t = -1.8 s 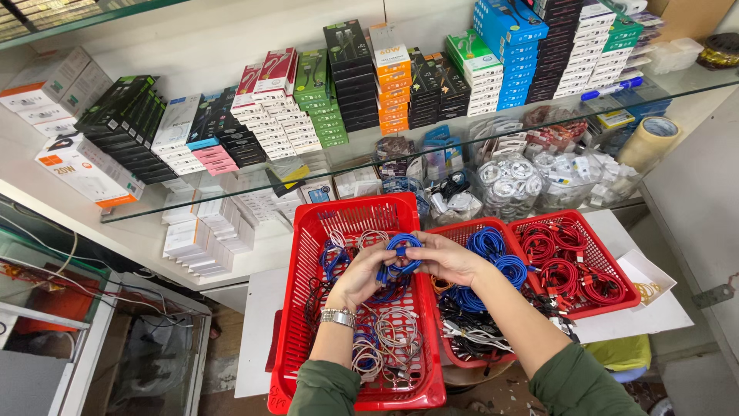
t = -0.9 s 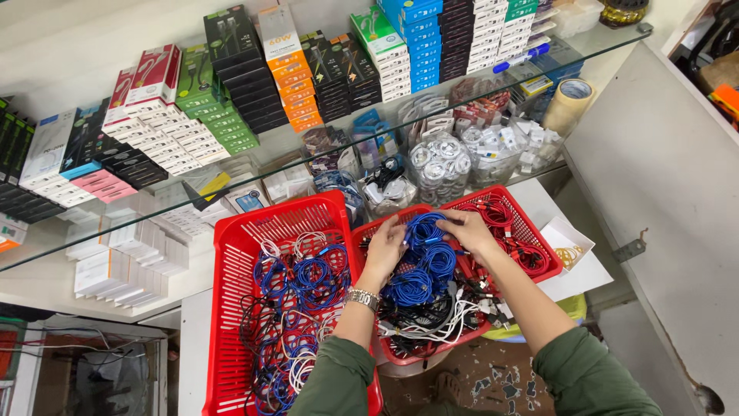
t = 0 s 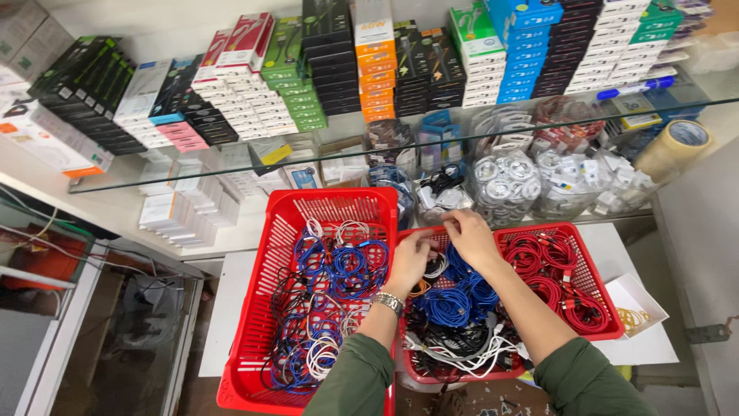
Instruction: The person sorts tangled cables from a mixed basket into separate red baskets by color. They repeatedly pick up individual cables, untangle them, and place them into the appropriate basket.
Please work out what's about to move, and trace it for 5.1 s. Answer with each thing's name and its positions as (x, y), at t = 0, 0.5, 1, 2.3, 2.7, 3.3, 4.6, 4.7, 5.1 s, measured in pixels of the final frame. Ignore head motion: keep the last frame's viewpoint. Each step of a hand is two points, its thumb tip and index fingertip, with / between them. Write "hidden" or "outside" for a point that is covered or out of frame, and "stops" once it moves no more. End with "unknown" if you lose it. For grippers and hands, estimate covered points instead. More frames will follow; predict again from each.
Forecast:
blue braided cable: hidden (341, 267) (343, 269) (330, 217) (340, 238) (339, 236) (331, 246) (323, 245) (333, 239)
left hand: (424, 244)/(431, 233) (307, 264)/(314, 257) (297, 275)/(307, 269) (265, 229)/(272, 228) (348, 251)/(344, 232) (332, 244)/(331, 238) (318, 245)/(319, 255) (317, 242)/(323, 252) (324, 236)/(320, 239)
right hand: (447, 225)/(446, 218) (346, 283)/(344, 277) (354, 290)/(354, 270) (381, 222)/(388, 216) (334, 234)/(336, 229) (345, 233)/(347, 219) (343, 231)/(347, 239) (328, 242)/(332, 249) (344, 262)/(349, 260)

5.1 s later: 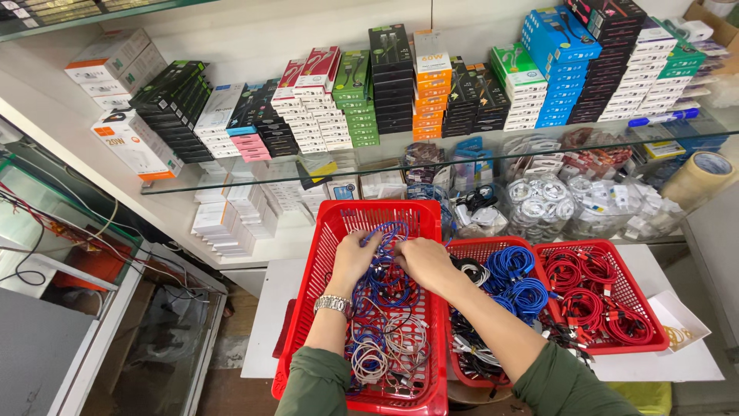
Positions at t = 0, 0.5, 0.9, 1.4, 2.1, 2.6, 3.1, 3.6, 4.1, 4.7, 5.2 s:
blue braided cable: (388, 239) (386, 253) (391, 231) (353, 244) (356, 247) (383, 240) (387, 228) (370, 204) (356, 230) (338, 225) (348, 216)
left hand: (381, 236)/(374, 240) (393, 229)/(395, 239) (373, 242)/(380, 247) (309, 206)/(326, 214) (316, 203)/(329, 220) (368, 231)/(366, 252) (376, 239)/(378, 250) (348, 222)/(362, 229) (343, 237)/(349, 248) (352, 230)/(349, 246) (329, 193)/(339, 190)
right hand: (400, 260)/(403, 259) (405, 270)/(408, 270) (416, 224)/(407, 238) (415, 311)/(416, 308) (384, 276)/(387, 270) (424, 204)/(421, 200) (407, 231)/(404, 201) (411, 199)/(409, 200) (378, 217)/(378, 216) (387, 234)/(382, 238) (366, 273)/(357, 275)

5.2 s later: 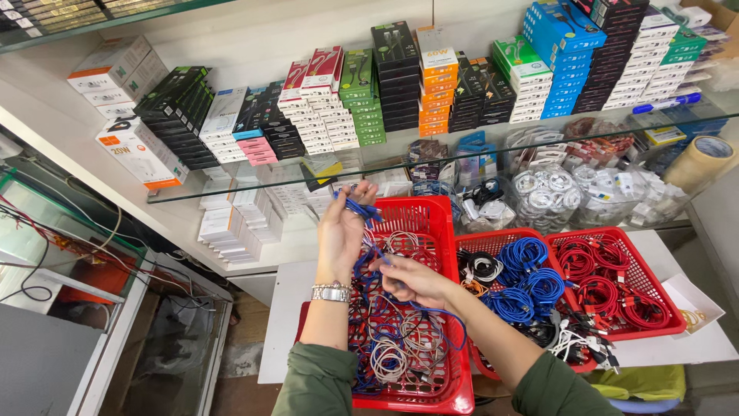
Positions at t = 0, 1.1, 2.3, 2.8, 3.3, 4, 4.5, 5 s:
blue braided cable: (360, 216) (360, 218) (406, 253) (420, 243) (462, 235) (511, 242) (533, 247) (548, 246)
left hand: (341, 193)/(351, 190) (373, 211)/(379, 215) (409, 240)/(412, 247) (413, 245)/(410, 241) (456, 231)/(455, 222) (510, 232)/(512, 219) (531, 240)/(532, 226) (546, 242)/(553, 221)
right hand: (381, 272)/(372, 275) (367, 273)/(359, 279) (419, 244)/(410, 237) (448, 246)/(442, 234) (490, 229)/(480, 226) (552, 229)/(525, 227) (552, 235)/(538, 232) (556, 254)/(559, 233)

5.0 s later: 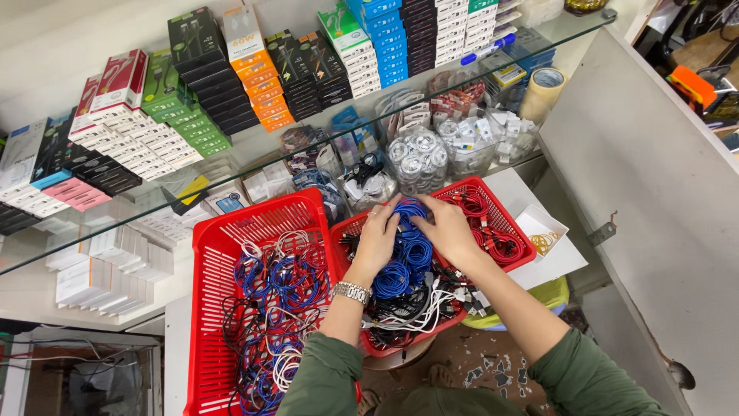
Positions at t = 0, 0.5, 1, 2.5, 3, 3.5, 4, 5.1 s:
red braided cable: hidden hidden hidden (281, 223) (201, 259) (246, 261) (273, 269) (243, 253)
left hand: (398, 217)/(400, 194) (403, 245)/(404, 235) (390, 254)/(392, 246) (209, 251)/(225, 249) (195, 250)/(201, 240) (229, 255)/(230, 238) (236, 269)/(257, 267) (198, 280)/(217, 275)
right hand: (413, 223)/(414, 202) (427, 246)/(426, 236) (415, 241)/(412, 222) (295, 198)/(296, 189) (267, 272)/(262, 253) (257, 252)/(256, 257) (284, 257)/(284, 261) (275, 198)/(264, 205)

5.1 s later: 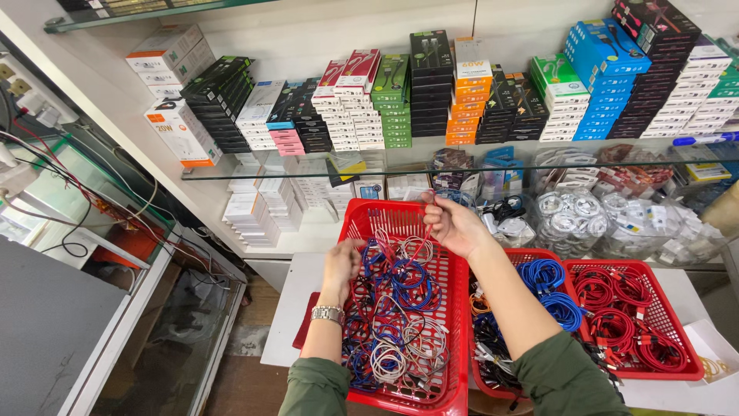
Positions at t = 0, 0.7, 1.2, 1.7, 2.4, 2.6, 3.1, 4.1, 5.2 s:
red braided cable: (393, 235) (374, 242) (338, 270) (383, 242) (394, 221) (409, 222) (380, 250) (399, 247) (369, 205)
left hand: (350, 240)/(364, 244) (350, 229)/(362, 241) (307, 226)/(321, 226) (381, 223)/(388, 235) (377, 231)/(386, 244) (375, 247)/(389, 260) (362, 238)/(365, 247) (385, 223)/(389, 244) (382, 198)/(382, 204)
right hand: (439, 200)/(428, 202) (388, 243)/(376, 233) (391, 307)/(390, 315) (395, 226)/(390, 219) (428, 204)/(422, 205) (453, 190)/(445, 190) (400, 245)/(396, 251) (410, 232)/(406, 239) (400, 270)/(393, 276)

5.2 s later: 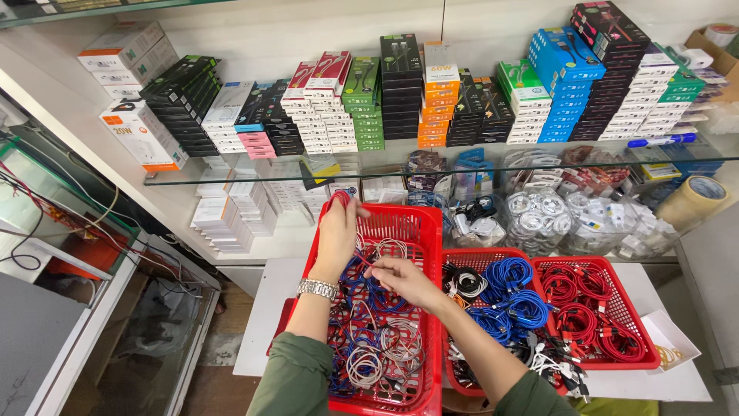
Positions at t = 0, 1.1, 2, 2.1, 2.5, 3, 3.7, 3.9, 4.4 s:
red braided cable: (343, 207) (367, 244) (398, 235) (409, 235) (420, 243) (433, 243) (525, 253) (566, 270) (612, 314)
left hand: (356, 200)/(356, 206) (364, 227)/(351, 243) (399, 221)/(396, 235) (407, 225)/(407, 242) (425, 226)/(427, 238) (436, 217)/(437, 233) (526, 249)/(525, 235) (572, 268)/(569, 256) (603, 317)/(610, 308)
right hand: (376, 272)/(369, 278) (393, 259)/(389, 257) (396, 249)/(403, 236) (402, 252)/(413, 224) (416, 245)/(417, 233) (444, 238)/(443, 231) (534, 254)/(531, 246) (580, 278)/(573, 268) (629, 314)/(634, 306)

